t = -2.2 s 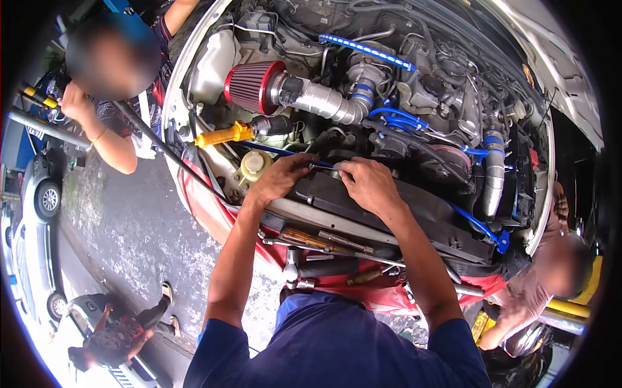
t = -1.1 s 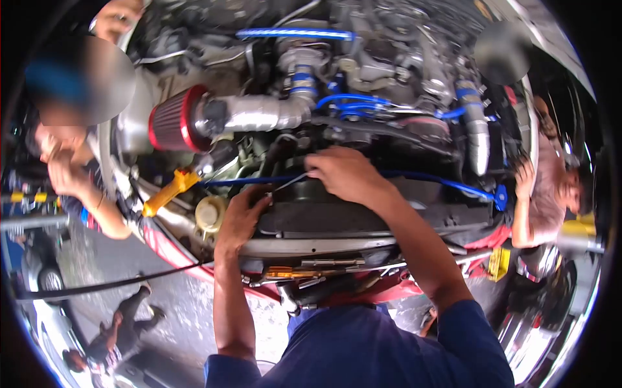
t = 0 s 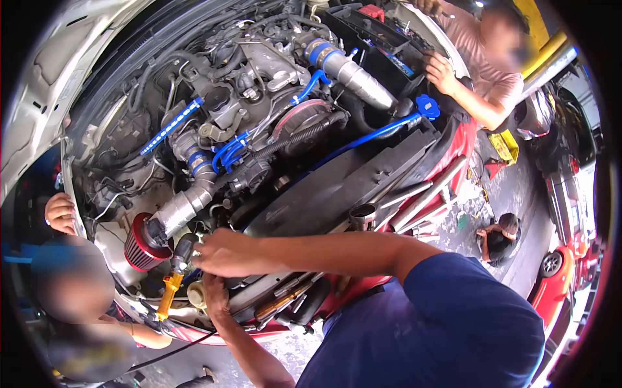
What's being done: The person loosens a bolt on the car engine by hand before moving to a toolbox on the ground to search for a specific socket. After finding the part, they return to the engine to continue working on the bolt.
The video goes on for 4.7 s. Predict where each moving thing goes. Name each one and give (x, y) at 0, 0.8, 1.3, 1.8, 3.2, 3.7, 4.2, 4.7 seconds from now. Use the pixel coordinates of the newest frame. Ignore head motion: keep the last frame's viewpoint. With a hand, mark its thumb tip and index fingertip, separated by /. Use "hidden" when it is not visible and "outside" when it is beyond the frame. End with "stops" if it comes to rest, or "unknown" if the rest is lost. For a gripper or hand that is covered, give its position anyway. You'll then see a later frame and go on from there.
right hand: (214, 264)/(205, 257) (216, 252)/(212, 245) (231, 240)/(229, 232) (248, 231)/(238, 225) (336, 290)/(322, 287) (334, 284)/(322, 278) stops

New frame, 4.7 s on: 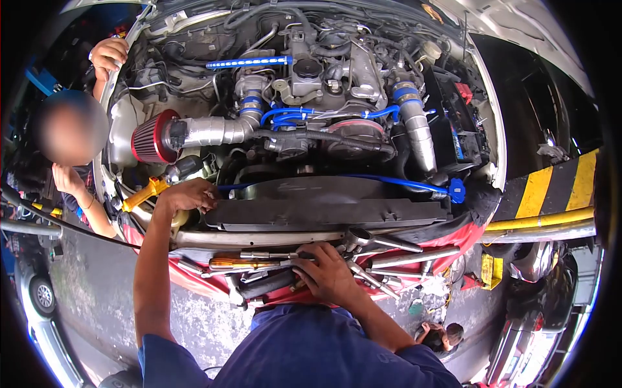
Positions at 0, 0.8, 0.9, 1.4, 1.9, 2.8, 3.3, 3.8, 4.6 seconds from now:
left hand: (214, 205)/(215, 204) (214, 206)/(216, 203) (214, 205)/(216, 202) (214, 203)/(216, 201) (219, 201)/(217, 200) (190, 233)/(188, 223) (219, 184)/(213, 164) (208, 210)/(206, 199) (206, 230)/(194, 219)
right hand: (300, 274)/(295, 261) (294, 273)/(290, 263) (294, 273)/(290, 262) (293, 272)/(290, 262) (284, 266)/(278, 257) (214, 203)/(228, 202) (220, 207)/(223, 205) (216, 208)/(222, 203) (215, 202)/(222, 201)

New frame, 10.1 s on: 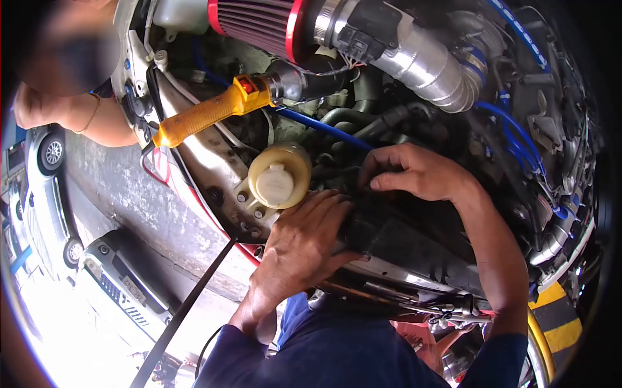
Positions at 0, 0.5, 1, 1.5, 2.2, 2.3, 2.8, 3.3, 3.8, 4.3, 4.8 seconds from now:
small chrome socket: hidden (414, 182) (468, 372) (444, 364) (430, 358) (430, 358) (430, 358) hidden hidden hidden hidden
left hand: (353, 254)/(347, 202) (359, 255)/(349, 206) (366, 261)/(355, 213) (336, 211)/(332, 174) (347, 214)/(364, 175) (343, 215)/(358, 175) (359, 222)/(359, 168) (382, 255)/(350, 192) (487, 327)/(506, 305) (482, 309)/(508, 272) (498, 280)/(514, 241)
right hand: (374, 189)/(362, 184) (424, 171)/(399, 172) (477, 377)/(474, 363) (433, 369)/(433, 361) (426, 358)/(428, 356) (432, 362)/(434, 359) (411, 374)/(412, 369) (364, 327)/(362, 325) (353, 336)/(350, 332) (311, 334)/(308, 333) (336, 356)/(335, 351)

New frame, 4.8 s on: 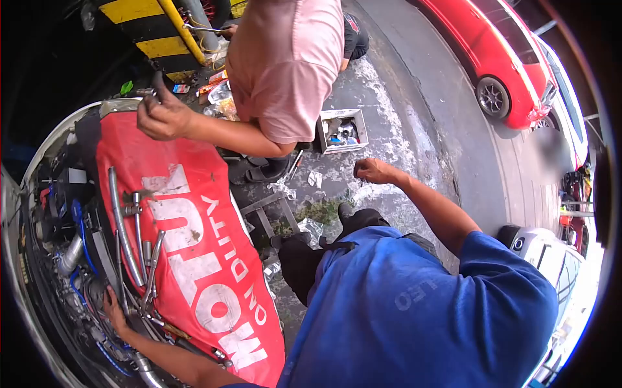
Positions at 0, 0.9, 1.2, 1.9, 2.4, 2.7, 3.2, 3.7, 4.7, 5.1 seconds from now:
gray metal toolbox lid: (252, 115) (252, 115) (252, 115) (252, 115) (252, 115) (252, 115) (247, 117) (243, 113) (248, 103) (248, 103)
left hand: (109, 287)/(104, 289) (334, 206)/(334, 211) (347, 112)/(344, 116) (347, 113)/(349, 116) (340, 64)/(339, 71) (353, 105)/(357, 110) (261, 105)/(266, 110) (245, 102)/(246, 107) (261, 121)/(260, 123) (267, 110)/(264, 116)
right hand: (359, 174)/(359, 175) (438, 205)/(437, 206) (443, 152)/(441, 154) (435, 98)/(435, 100) (362, 30)/(363, 32) (332, 33)/(331, 34) (289, 72)/(288, 74) (284, 93)/(283, 94) stops

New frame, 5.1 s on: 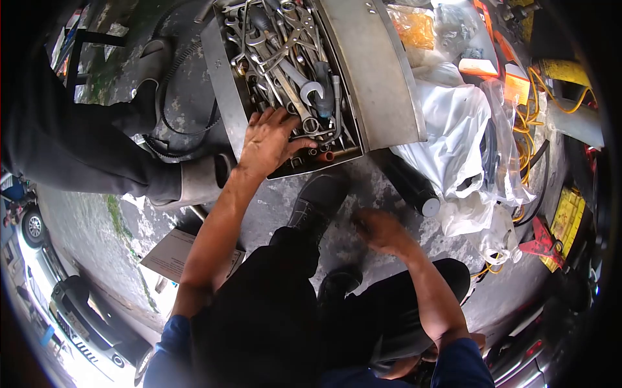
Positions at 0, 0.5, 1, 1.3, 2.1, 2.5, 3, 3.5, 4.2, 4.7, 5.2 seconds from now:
blue-handled screwdriver: (324, 89) (324, 89) (314, 74) (324, 66) (313, 67) (306, 68) stops
large open-end wrench: (294, 75) (294, 75) hidden hidden (315, 68) (319, 74) stops
long ring wrench: (292, 95) (292, 95) (272, 49) (265, 66) stops
deep steel socket: hidden hidden hidden hidden hidden (326, 142) (326, 142) (320, 133) (317, 120) (330, 126) hidden
left hand: (311, 145)/(296, 123) (335, 153)/(340, 130) (290, 120)/(312, 103) (320, 128)/(331, 109) (292, 106)/(310, 93) (306, 156)/(301, 145) (310, 154)/(312, 132) (305, 145)/(304, 130) (306, 129)/(305, 114) (312, 134)/(325, 116) (301, 147)/(313, 134)
right hand: (357, 227)/(357, 220) (360, 224)/(360, 221) (380, 220)/(379, 213) (374, 230)/(375, 225) (377, 227)/(379, 222) (375, 226)/(375, 219) (377, 223)/(379, 220) (382, 220)/(382, 216) (374, 219)/(375, 216) (369, 217)/(370, 211) (367, 215)/(366, 207)

